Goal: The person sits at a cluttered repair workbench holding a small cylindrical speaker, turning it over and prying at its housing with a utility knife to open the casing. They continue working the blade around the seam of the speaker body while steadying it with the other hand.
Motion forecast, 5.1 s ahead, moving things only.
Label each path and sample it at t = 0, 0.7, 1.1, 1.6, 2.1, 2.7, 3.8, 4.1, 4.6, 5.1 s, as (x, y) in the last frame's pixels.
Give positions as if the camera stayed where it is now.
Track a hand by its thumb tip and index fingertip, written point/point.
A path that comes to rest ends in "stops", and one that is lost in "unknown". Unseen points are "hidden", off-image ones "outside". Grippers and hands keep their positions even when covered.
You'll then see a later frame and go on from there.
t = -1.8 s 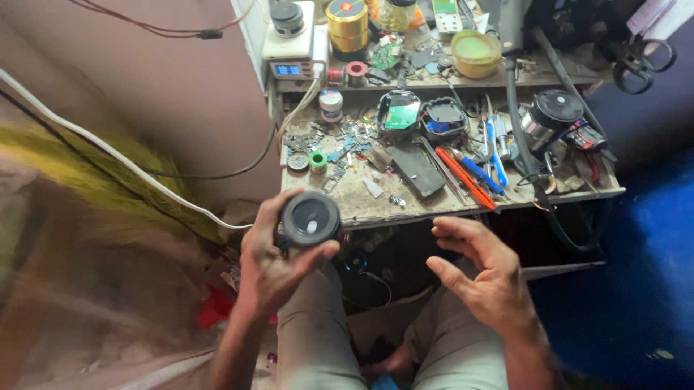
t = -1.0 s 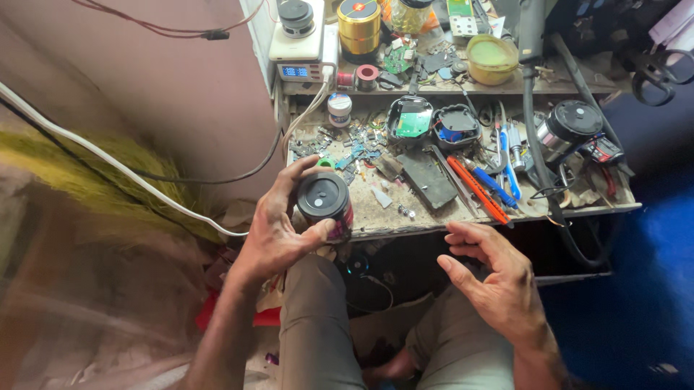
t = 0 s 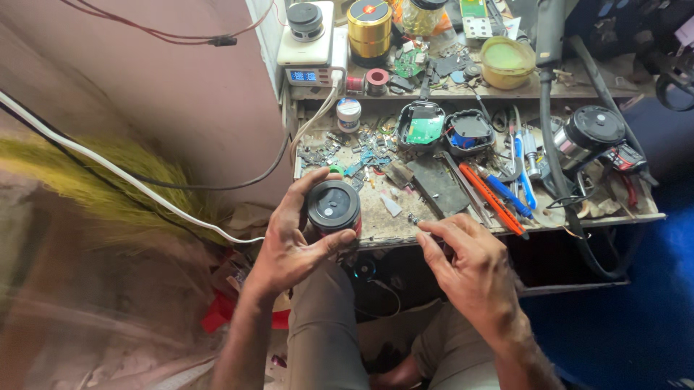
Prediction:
small pink and black cylindrical speaker: (334, 210) (323, 214) (323, 214) (339, 207) (336, 207) (328, 206) (324, 206) stops
orange utility knife: (491, 199) (491, 199) (491, 199) (491, 199) (490, 196) (447, 194) (402, 202) (398, 203) (401, 197) (400, 219)
left hand: (353, 238)/(323, 169) (313, 238)/(314, 159) (310, 237)/(315, 156) (338, 233)/(345, 161) (355, 225)/(338, 174) (348, 225)/(327, 176) (344, 226)/(322, 174) (345, 226)/(321, 174) (346, 230)/(300, 159) (362, 234)/(304, 167)
right hand: (422, 238)/(424, 224) (429, 231)/(435, 219) (431, 228)/(437, 218) (519, 215)/(524, 205) (494, 210)/(506, 197) (464, 209)/(453, 195) (406, 208)/(390, 186) (397, 208)/(377, 184) (409, 208)/(396, 180) (414, 236)/(382, 196)

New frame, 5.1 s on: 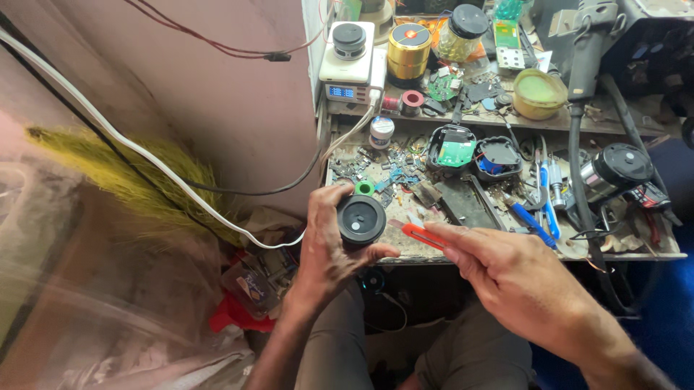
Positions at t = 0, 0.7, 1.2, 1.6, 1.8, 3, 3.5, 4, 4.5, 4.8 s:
orange utility knife: (434, 241) (433, 238) (412, 231) (423, 237) (426, 238) (427, 243) (423, 240) (435, 233) (428, 234) (427, 232)
left hand: (398, 253)/(347, 183) (395, 247)/(351, 191) (398, 245)/(353, 192) (394, 245)/(351, 192) (394, 245)/(351, 192) (386, 249)/(376, 193) stops
right hand: (453, 259)/(423, 218) (451, 254)/(420, 218) (458, 270)/(414, 223) (436, 247)/(414, 223) (437, 252)/(418, 226) (442, 248)/(415, 234) (432, 263)/(416, 226) (443, 252)/(435, 222) (439, 246)/(425, 219) (439, 241)/(419, 225)

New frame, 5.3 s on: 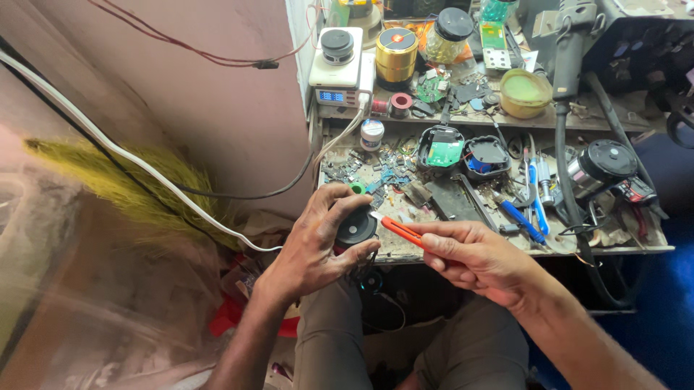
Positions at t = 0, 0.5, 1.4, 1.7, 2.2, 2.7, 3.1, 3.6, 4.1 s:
orange utility knife: (418, 239) (401, 234) (408, 230) (412, 232) (409, 242) (386, 236) (402, 259) (398, 262) (395, 266)
left hand: (374, 247)/(366, 198) (376, 247)/(368, 202) (377, 245)/(364, 195) (376, 247)/(363, 189) (374, 248)/(368, 197) (374, 248)/(367, 196) (373, 247)/(368, 195) (372, 245)/(364, 190) (371, 244)/(357, 182)
right hand: (431, 240)/(404, 228) (419, 261)/(401, 228) (420, 240)/(402, 220) (422, 241)/(405, 224) (417, 257)/(401, 227) (420, 283)/(397, 235) (417, 291)/(391, 233) (424, 282)/(395, 246) (415, 291)/(403, 266)

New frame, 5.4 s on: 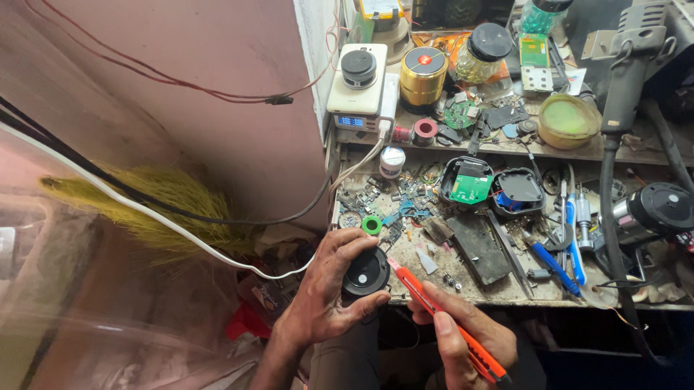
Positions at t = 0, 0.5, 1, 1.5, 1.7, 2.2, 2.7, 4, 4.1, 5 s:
orange utility knife: (446, 321) (450, 316) (448, 294) (432, 324) (416, 332) (412, 332) (453, 326) (493, 318) (497, 321) (498, 334)
left hand: (386, 300)/(373, 238) (387, 299)/(374, 237) (385, 300)/(376, 238) (384, 298)/(375, 238) (385, 297)/(372, 238) (385, 296)/(372, 237) (385, 298)/(372, 237) (398, 299)/(392, 262) (397, 298)/(397, 261) (401, 296)/(364, 228)
right hand: (445, 316)/(434, 288) (448, 311)/(428, 286) (460, 290)/(428, 273) (428, 330)/(416, 296) (415, 330)/(406, 303) (407, 332)/(401, 303) (450, 323)/(434, 292) (491, 312)/(466, 284) (496, 317)/(471, 286) (498, 334)/(472, 299)

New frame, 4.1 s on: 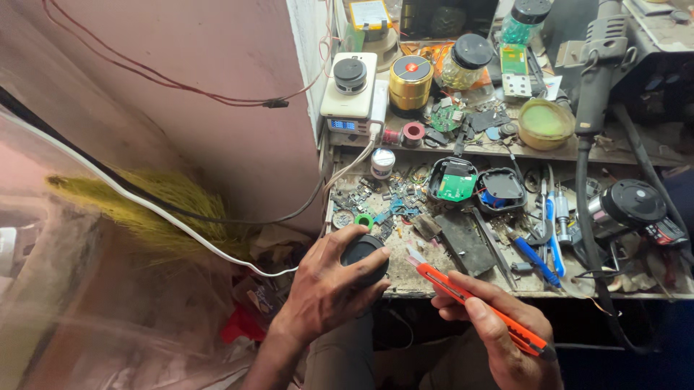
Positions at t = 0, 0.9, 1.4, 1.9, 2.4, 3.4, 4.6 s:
orange utility knife: (480, 307) (481, 319) (458, 309) (449, 312) (442, 316) (449, 298) (441, 309)
left hand: (387, 287)/(386, 251) (390, 286)/(355, 221) stops
right hand: (479, 303)/(456, 276) (481, 318)/(457, 288) (456, 306)/(437, 279) (439, 306)/(426, 277) (434, 304)/(422, 280) (454, 294)/(429, 274) (441, 309)/(424, 283)

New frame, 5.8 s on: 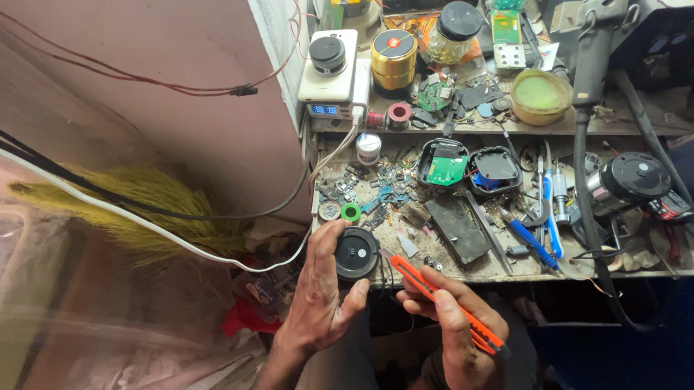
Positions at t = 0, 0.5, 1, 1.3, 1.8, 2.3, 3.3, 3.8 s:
orange utility knife: (446, 304) (430, 309) (405, 325) (390, 328) (383, 311) (439, 295) (442, 286) (395, 300)
right hand: (446, 295)/(429, 271) (425, 300)/(412, 277) (399, 316)/(397, 292) (382, 317)/(382, 287) (384, 320)/(380, 291) (442, 294)/(427, 273) (445, 279)/(421, 267) (398, 315)/(394, 290)

